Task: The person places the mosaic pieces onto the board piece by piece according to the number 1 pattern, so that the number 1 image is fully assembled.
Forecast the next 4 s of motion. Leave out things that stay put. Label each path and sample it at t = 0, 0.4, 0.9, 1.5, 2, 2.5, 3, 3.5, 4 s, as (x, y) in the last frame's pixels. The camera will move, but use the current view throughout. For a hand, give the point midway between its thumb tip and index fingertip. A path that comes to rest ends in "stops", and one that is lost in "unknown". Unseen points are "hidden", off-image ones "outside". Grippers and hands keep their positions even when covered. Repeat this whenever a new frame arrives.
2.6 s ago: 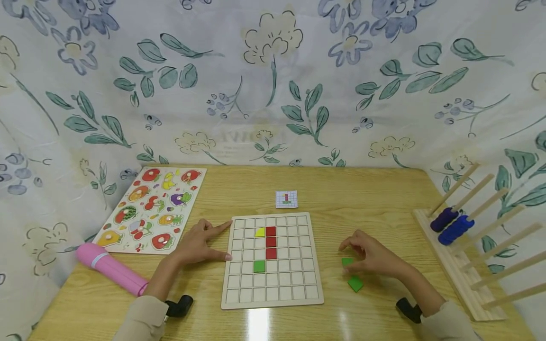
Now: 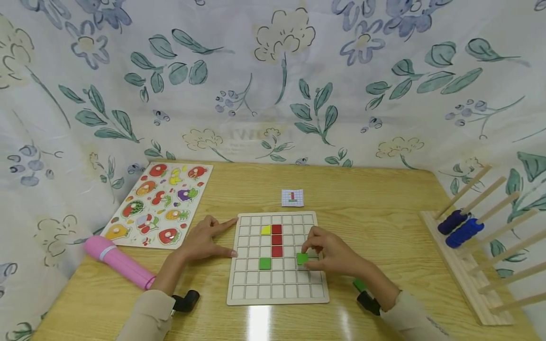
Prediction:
green square mosaic tile: (302, 259) (287, 262) (280, 262) stops
right hand: (296, 262) (281, 265) (274, 266) (272, 267) (272, 256) (308, 251) (330, 262) (348, 273) (353, 281)

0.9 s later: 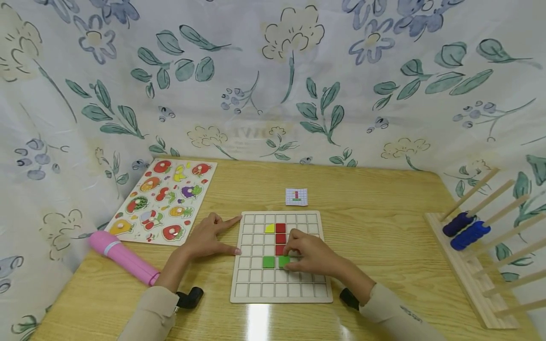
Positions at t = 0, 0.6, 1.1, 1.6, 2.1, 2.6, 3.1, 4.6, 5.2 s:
green square mosaic tile: (366, 284) (366, 284) (366, 284) (366, 284) (366, 284) (366, 284) (365, 283) (343, 272) (318, 262)
right hand: (279, 265) (276, 266) (276, 255) (313, 251) (335, 262) (352, 273) (357, 282) (338, 275) (314, 265)

